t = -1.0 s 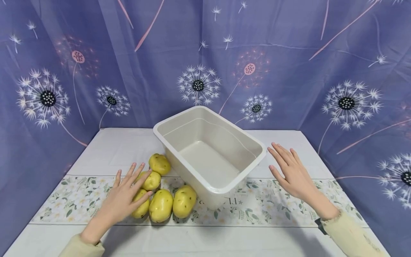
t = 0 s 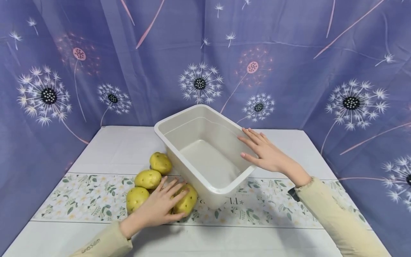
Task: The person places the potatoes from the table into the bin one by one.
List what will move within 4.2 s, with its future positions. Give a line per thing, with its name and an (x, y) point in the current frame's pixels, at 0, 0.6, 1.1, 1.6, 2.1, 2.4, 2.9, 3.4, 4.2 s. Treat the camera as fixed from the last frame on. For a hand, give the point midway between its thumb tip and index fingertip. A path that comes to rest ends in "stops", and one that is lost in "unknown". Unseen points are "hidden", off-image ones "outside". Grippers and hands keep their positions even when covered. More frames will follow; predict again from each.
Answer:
yellow potato: (186, 200) (185, 200) (182, 196) (159, 177) (155, 144) (169, 131) (192, 120) (200, 119) (212, 153)
left hand: (190, 202) (191, 204) (186, 200) (165, 179) (161, 147) (174, 135) (198, 123) (205, 123) (195, 118)

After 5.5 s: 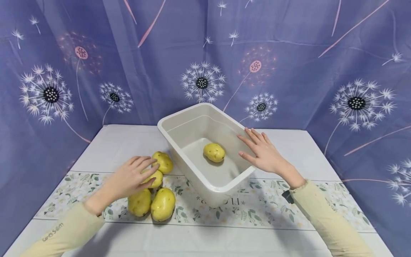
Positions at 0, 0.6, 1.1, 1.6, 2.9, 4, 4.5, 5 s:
yellow potato: (163, 204) (164, 205) (164, 205) (164, 205) (159, 153) (195, 119) (201, 118) (198, 147)
left hand: (159, 172) (173, 207) (174, 213) (173, 213) (168, 164) (204, 126) (208, 125) (202, 119)

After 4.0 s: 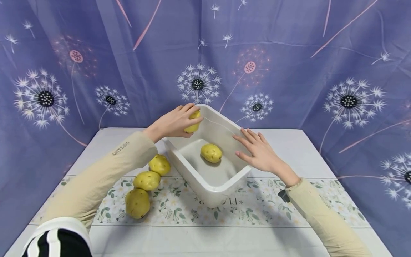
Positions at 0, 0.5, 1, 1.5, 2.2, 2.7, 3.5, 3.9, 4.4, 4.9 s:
yellow potato: (191, 120) (197, 119) (194, 149) stops
left hand: (200, 127) (204, 126) (198, 120) (191, 124) (163, 138) (154, 149) (151, 186) (153, 199) (150, 209) (150, 211)

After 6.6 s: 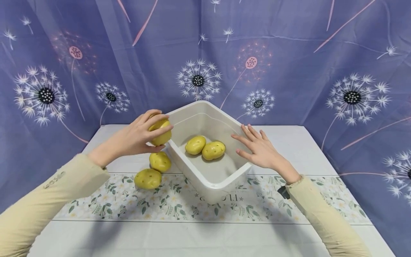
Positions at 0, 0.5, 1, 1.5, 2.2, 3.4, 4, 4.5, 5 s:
yellow potato: (159, 130) (185, 113) (199, 108) (202, 139) stops
left hand: (172, 138) (195, 120) (207, 116) (201, 116) (179, 126) (155, 180) (159, 184) (158, 185) (154, 177)

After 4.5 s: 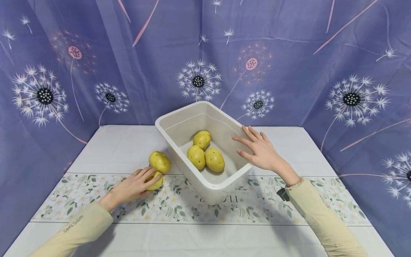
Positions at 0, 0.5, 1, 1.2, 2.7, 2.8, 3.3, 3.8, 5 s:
yellow potato: (151, 181) (146, 174) (144, 158) (148, 148) (197, 111) (198, 111) (197, 119) (188, 141) (188, 141)
left hand: (158, 186) (154, 178) (150, 162) (153, 152) (202, 116) (203, 116) (198, 112) (192, 118) (159, 158)

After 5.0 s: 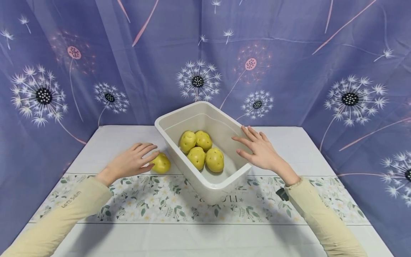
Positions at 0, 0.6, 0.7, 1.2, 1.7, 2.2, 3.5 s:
yellow potato: (160, 163) (160, 163) (160, 163) (160, 163) (155, 158) (140, 148) (199, 113)
left hand: (159, 158) (164, 164) (165, 165) (167, 168) (160, 163) (145, 152) (204, 117)

